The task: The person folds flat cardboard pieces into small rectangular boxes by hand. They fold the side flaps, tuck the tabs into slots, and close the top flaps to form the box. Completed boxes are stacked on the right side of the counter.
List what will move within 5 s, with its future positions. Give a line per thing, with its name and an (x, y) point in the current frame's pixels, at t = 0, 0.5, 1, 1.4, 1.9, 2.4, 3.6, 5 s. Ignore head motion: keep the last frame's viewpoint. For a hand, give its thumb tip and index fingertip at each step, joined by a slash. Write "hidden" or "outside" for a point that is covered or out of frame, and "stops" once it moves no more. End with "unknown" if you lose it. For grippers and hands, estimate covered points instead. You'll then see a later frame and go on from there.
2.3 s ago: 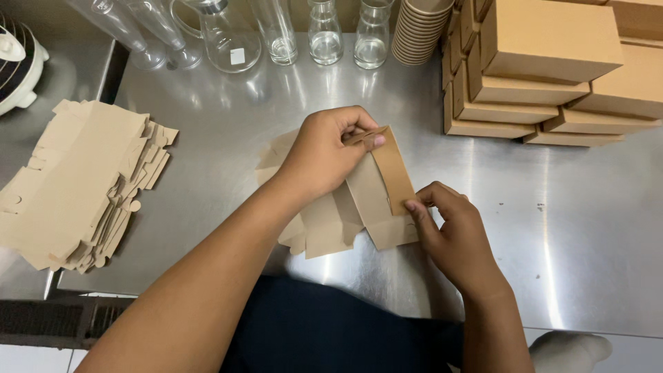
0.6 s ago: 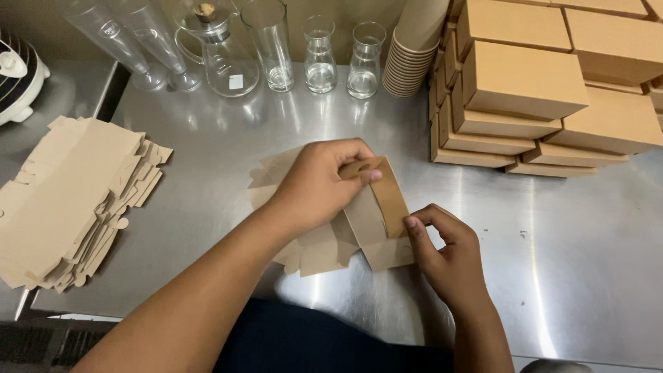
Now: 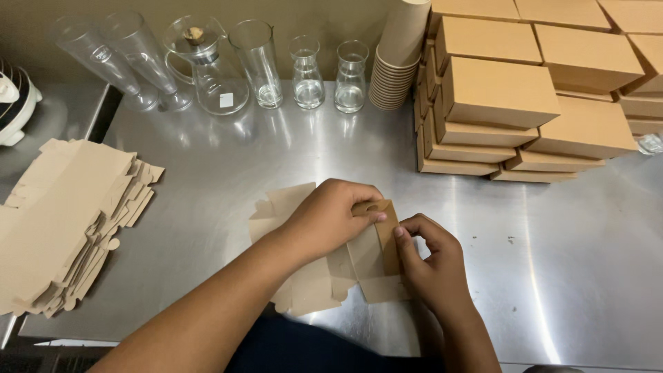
die-cut kraft cardboard box blank: (338, 253) (340, 241) (334, 246) (340, 259) (316, 231) (337, 255) (333, 248) (321, 245)
left hand: (384, 214)/(370, 224) (377, 190)/(380, 207) (380, 199)/(382, 210) (386, 225)/(381, 233) (354, 174)/(353, 190) (391, 217)/(380, 228) (380, 210)/(368, 216) (356, 206)/(365, 203)
right hand: (400, 229)/(396, 243) (404, 228)/(400, 242) (398, 227)/(395, 243) (408, 225)/(401, 239) (390, 228)/(385, 244) (405, 225)/(397, 236) (404, 223)/(402, 235) (434, 225)/(441, 191)

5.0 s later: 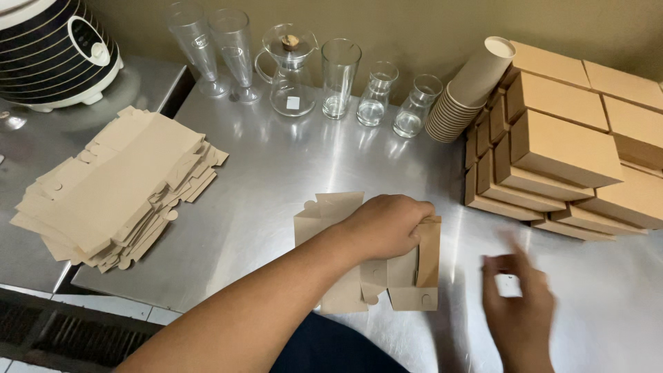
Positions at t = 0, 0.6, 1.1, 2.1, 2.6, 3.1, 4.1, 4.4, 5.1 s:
die-cut kraft cardboard box blank: (371, 259) (397, 255) (398, 257) (412, 269) (415, 275) (412, 268) (426, 264) stops
left hand: (412, 230)/(419, 229) (415, 205)/(423, 184) (430, 196)/(405, 206) (431, 213)/(435, 209) (440, 214)/(401, 220) (426, 204)/(415, 217) (433, 195)/(430, 208) (425, 181)/(414, 203) (420, 177)/(420, 184)
right hand: (486, 263)/(500, 233) (455, 257)/(469, 238) (477, 252)/(461, 246) (481, 255)/(469, 257) (495, 256)/(481, 288) (477, 254)/(467, 260) (497, 253)/(494, 252) (498, 256)/(486, 253) (467, 259)/(484, 244)

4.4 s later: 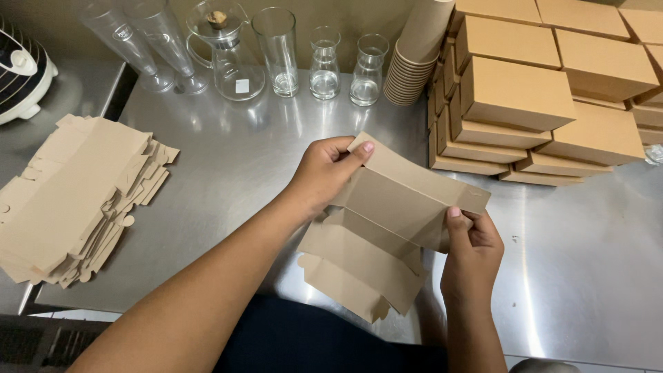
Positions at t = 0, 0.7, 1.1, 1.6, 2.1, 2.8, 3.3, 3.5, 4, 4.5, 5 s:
die-cut kraft cardboard box blank: (383, 228) (383, 225) (382, 225) (384, 229) (384, 235) (383, 212) (390, 214) (386, 215) (383, 219) (391, 216) (394, 231)
left hand: (371, 144)/(364, 169) (367, 140)/(373, 148) (362, 142)/(369, 151) (368, 144)/(374, 158) (373, 151)/(376, 167) (338, 117)/(361, 137) (380, 183)/(377, 179) (370, 161)/(372, 182) (364, 149)/(373, 169) (369, 193)/(370, 210) (360, 173)/(382, 181)
right hand: (455, 211)/(445, 209) (428, 218)/(445, 200) (425, 217)/(440, 200) (450, 208)/(438, 216) (458, 207)/(447, 222) (432, 210)/(426, 219) (439, 210)/(432, 218) (436, 210)/(429, 220) (429, 215)/(424, 220) (438, 214)/(445, 203) (451, 213)/(446, 209)

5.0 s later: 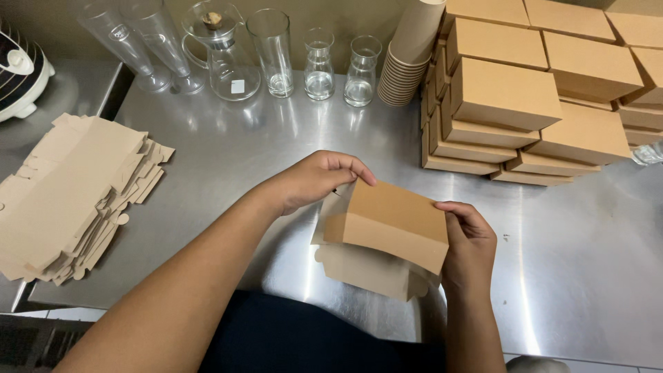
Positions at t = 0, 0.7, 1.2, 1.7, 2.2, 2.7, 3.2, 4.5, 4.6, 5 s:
die-cut kraft cardboard box blank: (385, 230) (374, 214) (372, 218) (374, 219) (372, 226) (353, 243) (346, 235) (359, 255) (354, 263) (357, 239)
left hand: (352, 173)/(374, 180) (360, 180)/(360, 156) (370, 181)/(373, 184) (371, 177)/(372, 186) (374, 190)/(376, 194) (368, 206)/(365, 200) (353, 195)/(349, 192) (379, 211)/(365, 210) (378, 221)/(360, 219) (379, 193)/(364, 195)
right hand: (442, 212)/(437, 208) (417, 213)/(412, 202) (417, 210)/(435, 195) (424, 210)/(416, 217) (423, 211)/(416, 223) (392, 238)/(392, 242) (387, 236)/(388, 246) (387, 221)/(382, 239) (384, 224)/(377, 238) (394, 218)/(393, 241)

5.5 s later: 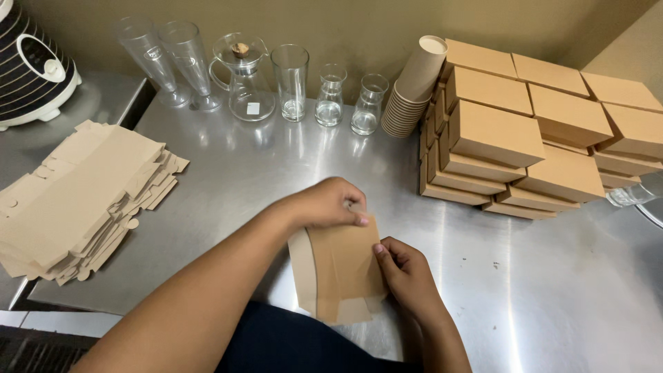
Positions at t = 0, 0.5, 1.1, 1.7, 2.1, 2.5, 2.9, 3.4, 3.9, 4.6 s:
die-cut kraft cardboard box blank: (342, 263) (353, 251) (344, 272) (346, 231) (349, 267) (358, 246) (343, 233) (343, 259) (348, 273) (345, 229)
left hand: (369, 223)/(357, 223) (378, 209)/(368, 208) (373, 232)/(371, 231) (352, 187)/(351, 185) (373, 228)/(376, 222) (373, 205)/(374, 201) (350, 193)/(351, 193) (357, 214)/(359, 212) (366, 231)/(368, 229) (341, 177)/(352, 181)
right hand: (377, 245)/(382, 268) (392, 236)/(390, 258) (380, 249)/(374, 264) (394, 237)/(385, 247) (386, 246)/(377, 258) (394, 239)/(385, 244) (387, 240)/(381, 256) (384, 249)/(383, 270) (387, 252)/(383, 270) (399, 247)/(399, 230)

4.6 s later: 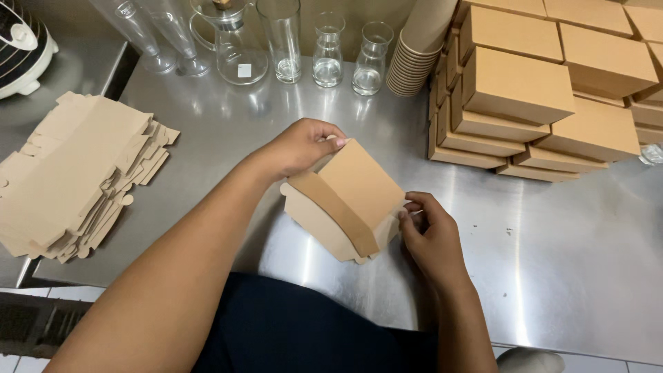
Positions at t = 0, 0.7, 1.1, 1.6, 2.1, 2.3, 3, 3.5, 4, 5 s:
die-cut kraft cardboard box blank: (347, 199) (366, 198) (381, 210) (372, 222) (375, 228) (373, 215) (366, 191) (367, 194) (372, 206) (387, 192)
left hand: (340, 143)/(353, 147) (356, 175)/(349, 179) (373, 186)/(366, 187) (374, 173)/(355, 198) (384, 195)/(375, 186) (371, 172)/(372, 159) (333, 136)/(345, 140) (334, 140)/(345, 144) (347, 151)/(355, 155) (347, 122)/(362, 154)
right hand: (404, 216)/(404, 198) (419, 200)/(403, 210) (424, 195)/(415, 207) (410, 195)/(410, 204) (443, 194)/(423, 223) (445, 181)/(408, 202) (428, 197)/(403, 197) (409, 208)/(402, 203) (389, 212)/(398, 222) (414, 194)/(403, 206)

